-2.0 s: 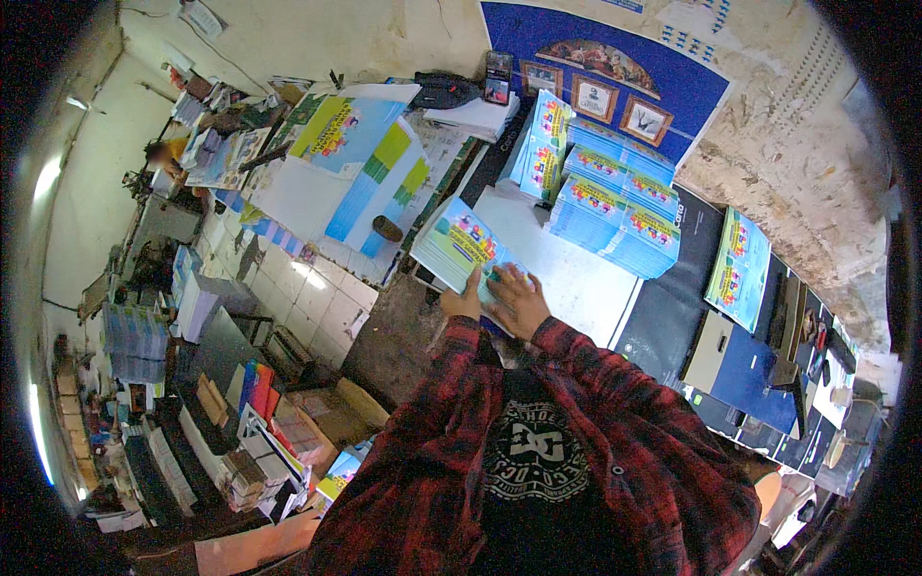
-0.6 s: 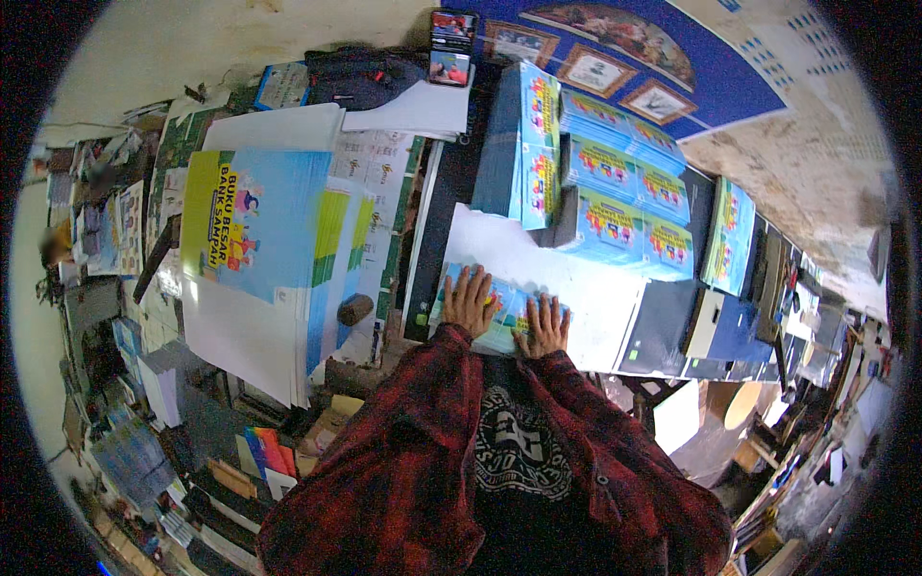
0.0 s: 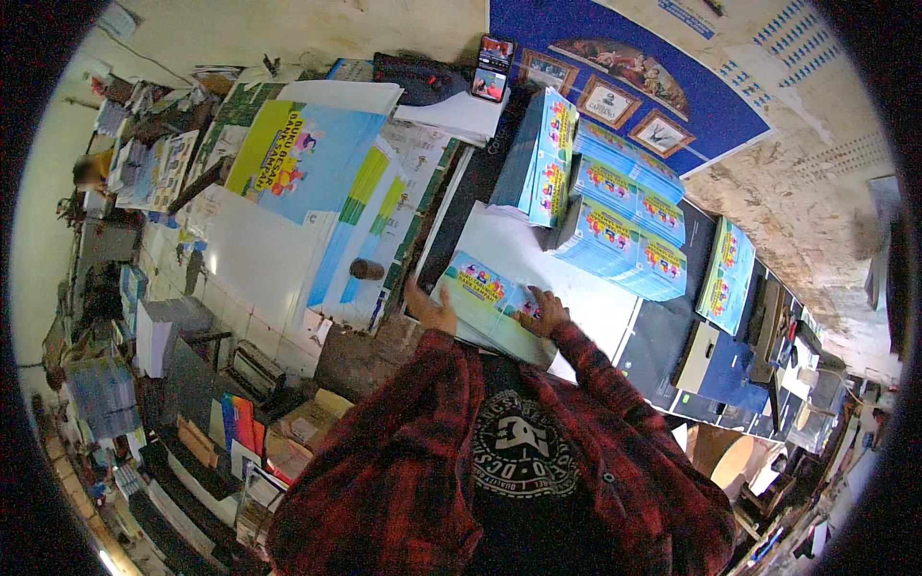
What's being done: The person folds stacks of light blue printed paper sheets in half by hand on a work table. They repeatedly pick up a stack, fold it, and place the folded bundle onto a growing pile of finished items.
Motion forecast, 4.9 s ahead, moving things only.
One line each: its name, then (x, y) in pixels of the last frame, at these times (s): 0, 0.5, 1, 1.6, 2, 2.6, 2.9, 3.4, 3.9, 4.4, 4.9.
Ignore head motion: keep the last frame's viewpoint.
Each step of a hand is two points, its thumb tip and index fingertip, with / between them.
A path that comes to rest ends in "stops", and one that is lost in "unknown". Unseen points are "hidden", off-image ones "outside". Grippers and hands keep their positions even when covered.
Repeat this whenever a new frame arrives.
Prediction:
bundle of folded light blue booklets: (493, 307) (485, 304) (497, 294) (493, 297) (492, 296) (491, 294) (483, 294) (497, 291) (481, 293) (497, 290) (495, 291)
left hand: (445, 288)/(420, 276) (495, 298)/(493, 290) (481, 290)/(489, 297) (477, 295)/(479, 291) (462, 290)/(473, 289) (465, 286)/(472, 282) (454, 287)/(459, 283) (474, 286)/(482, 287) (442, 284)/(452, 283) (484, 289)/(487, 288) (469, 289)/(478, 287)
right hand: (514, 319)/(531, 290) (502, 310)/(519, 297) (500, 297)/(501, 290) (517, 293)/(515, 293) (523, 300)/(527, 296) (513, 296)/(521, 292) (526, 298)/(520, 274) (509, 284)/(516, 271) (523, 293)/(540, 270) (505, 296)/(536, 267) (513, 295)/(530, 268)

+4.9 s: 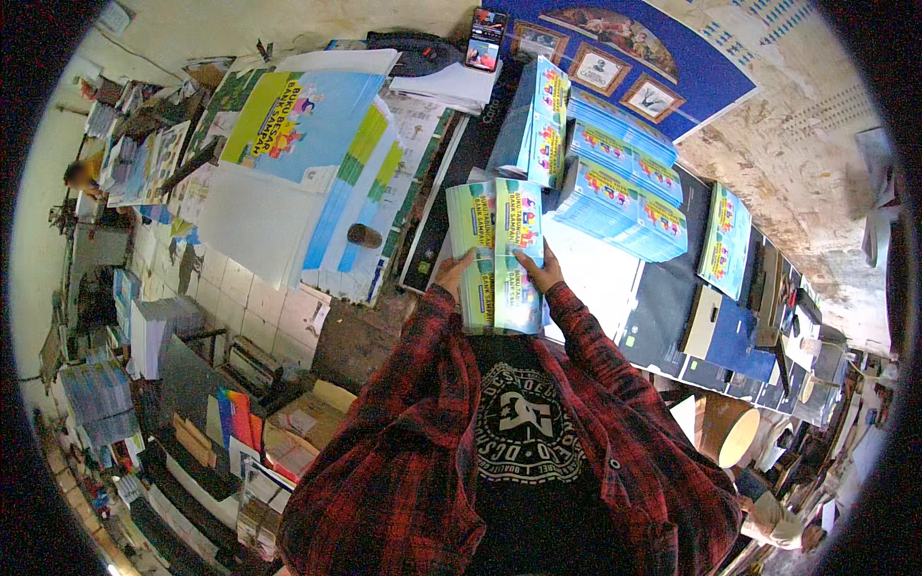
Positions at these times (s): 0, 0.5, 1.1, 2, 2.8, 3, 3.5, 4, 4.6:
bundle of folded light blue booklets: (498, 255) (484, 259) (501, 254) (495, 255) (491, 254) (480, 258) (495, 254) (476, 257) (492, 257)
left hand: (472, 253)/(481, 252) (459, 253)/(465, 250) (471, 248)/(478, 247) (464, 254)/(470, 248) (458, 249)/(466, 247) (437, 249)/(451, 245) (475, 250)/(478, 248) (441, 254)/(447, 247) (467, 249)/(473, 247)

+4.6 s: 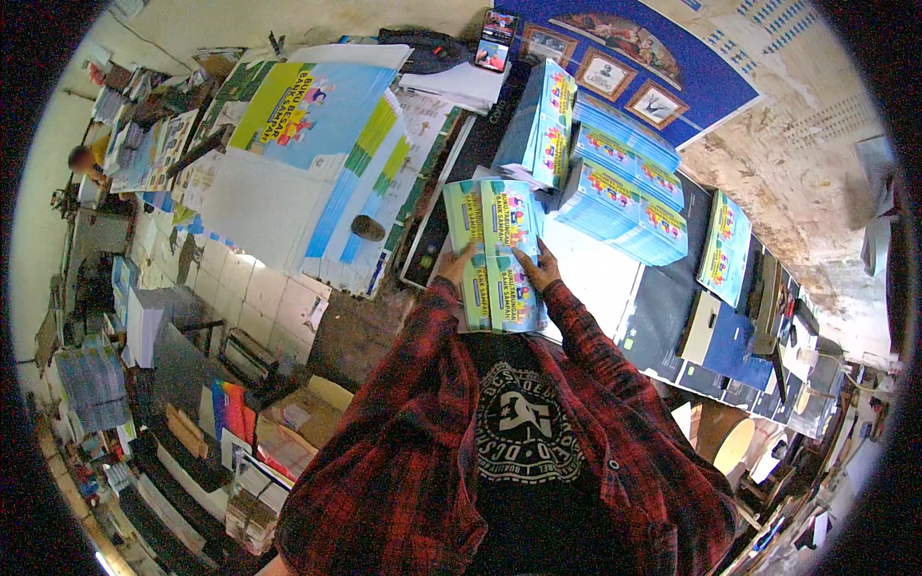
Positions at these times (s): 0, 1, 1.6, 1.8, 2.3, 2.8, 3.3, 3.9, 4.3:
left hand: (470, 246)/(475, 245) (476, 244)/(486, 252) (481, 249)/(480, 243) (484, 240)/(492, 246) (438, 243)/(445, 238) (485, 242)/(492, 248) (457, 244)/(463, 243) (441, 243)/(452, 243) (498, 259)/(469, 244)
right hand: (518, 253)/(536, 236) (514, 256)/(535, 235) (520, 259)/(534, 234) (515, 255)/(537, 232) (523, 258)/(537, 227) (520, 255)/(538, 235) (519, 260)/(521, 243) (517, 260)/(543, 227) (532, 247)/(556, 230)

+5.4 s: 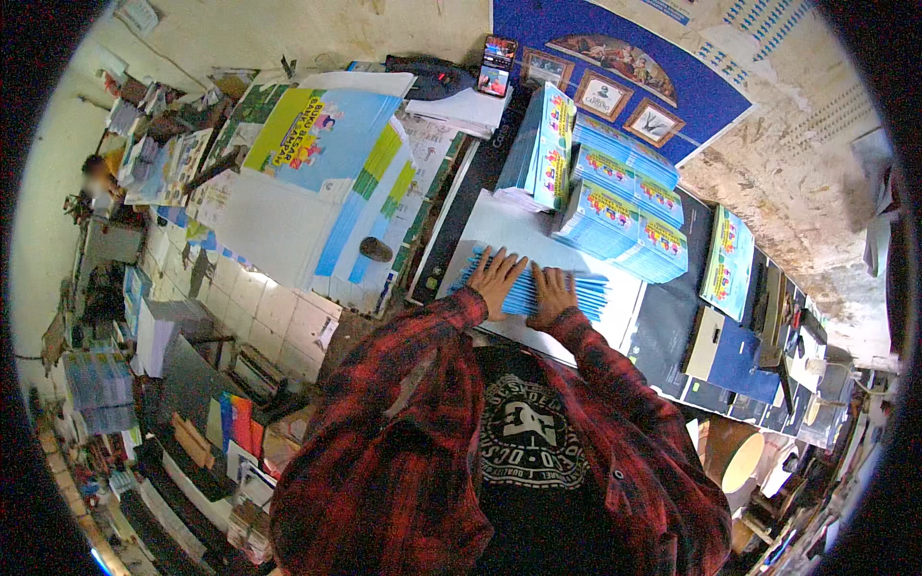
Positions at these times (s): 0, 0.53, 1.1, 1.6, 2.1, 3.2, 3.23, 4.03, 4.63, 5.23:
bundle of folded light blue booklets: (530, 287) (535, 300) (523, 307) (524, 303) (527, 304) (534, 291) (535, 290) (533, 277) stops
left hand: (506, 309)/(523, 258) (486, 305)/(501, 273) (470, 291)/(476, 270) (446, 267)/(463, 257) (474, 264)/(476, 256) (516, 301)/(528, 272) (517, 300)/(528, 272) (512, 295)/(524, 262) (516, 295)/(524, 255) (518, 290)/(520, 263)
right hand: (534, 319)/(540, 264) (572, 329)/(581, 290) (611, 311)/(597, 300) (610, 306)/(591, 292) (597, 297)/(595, 289) (548, 314)/(562, 281) (547, 310)/(558, 280) (527, 293)/(539, 251) (531, 297)/(544, 256) (550, 292)/(559, 274)

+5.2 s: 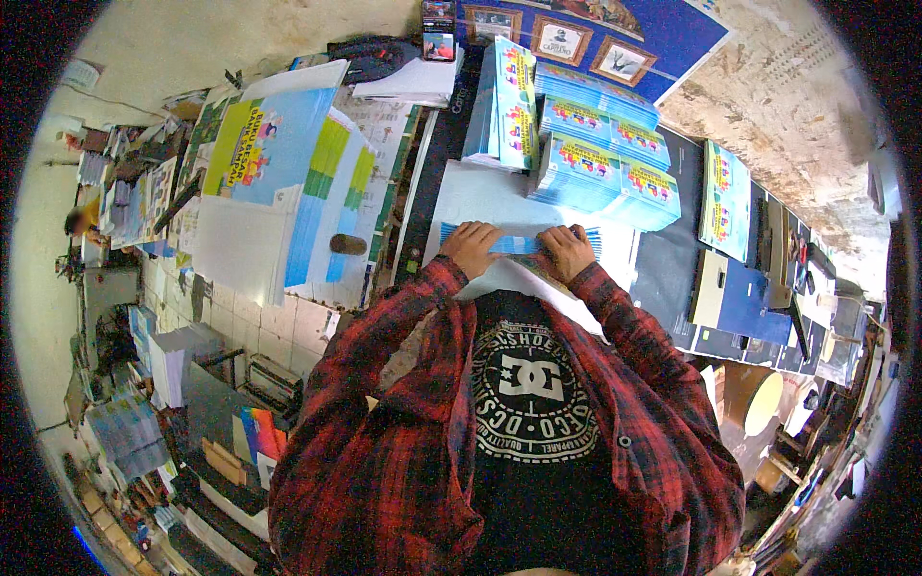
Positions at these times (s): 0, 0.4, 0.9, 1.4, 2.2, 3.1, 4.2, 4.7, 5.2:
bundle of folded light blue booklets: (519, 240) (518, 248) (525, 262) (524, 264) (518, 267) (516, 269) (525, 251) (527, 251) (519, 257)
left hand: (502, 260)/(500, 231) (503, 263)/(497, 237) (502, 268)/(498, 249) (498, 275)/(498, 253) (463, 274)/(464, 253) (447, 278)/(462, 258) (469, 262)/(443, 220) (494, 264)/(498, 227) (481, 267)/(489, 244)
right hand: (536, 257)/(543, 237) (535, 264)/(542, 246) (559, 277)/(566, 258) (578, 285)/(586, 268) (580, 286)/(586, 266) (589, 295)/(584, 271) (574, 277)/(602, 243) (577, 271)/(595, 247) (570, 266)/(581, 258)

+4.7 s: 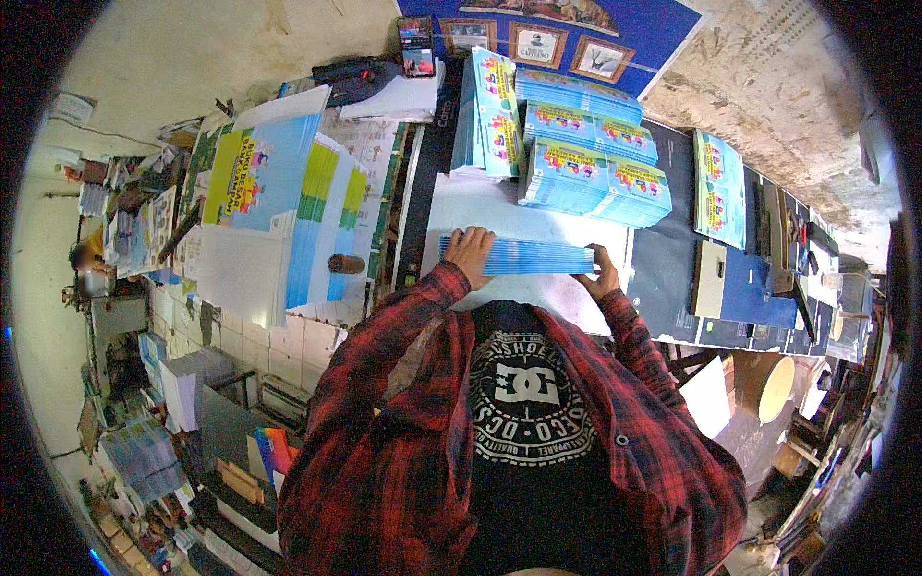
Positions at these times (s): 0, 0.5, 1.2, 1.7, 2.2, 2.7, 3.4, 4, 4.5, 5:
bundle of folded light blue booklets: (519, 258) (512, 264) (462, 279) (467, 228) (478, 213) (485, 217) stops
stack of unfolded light blue printed sheets: (719, 189) (719, 189) (719, 189) (719, 189) (719, 189) (719, 189) (719, 189) (726, 192) (726, 194) (759, 207)
left hand: (490, 273)/(490, 236) (476, 277)/(483, 253) (455, 297)/(440, 290) (471, 221)/(480, 226) (487, 215)/(482, 241) (473, 271)/(475, 273) (537, 344)/(525, 343) (541, 342)/(527, 343) (549, 352)/(537, 351) (646, 255)/(636, 242)
right hand: (572, 273)/(589, 248) (565, 269)/(575, 260) (584, 289)/(592, 273) (643, 376)/(652, 370) (597, 451)/(600, 451) (724, 258)/(711, 255) (708, 222)/(692, 223) (732, 222)/(717, 223) (739, 224)/(724, 221) (760, 221)/(761, 214)

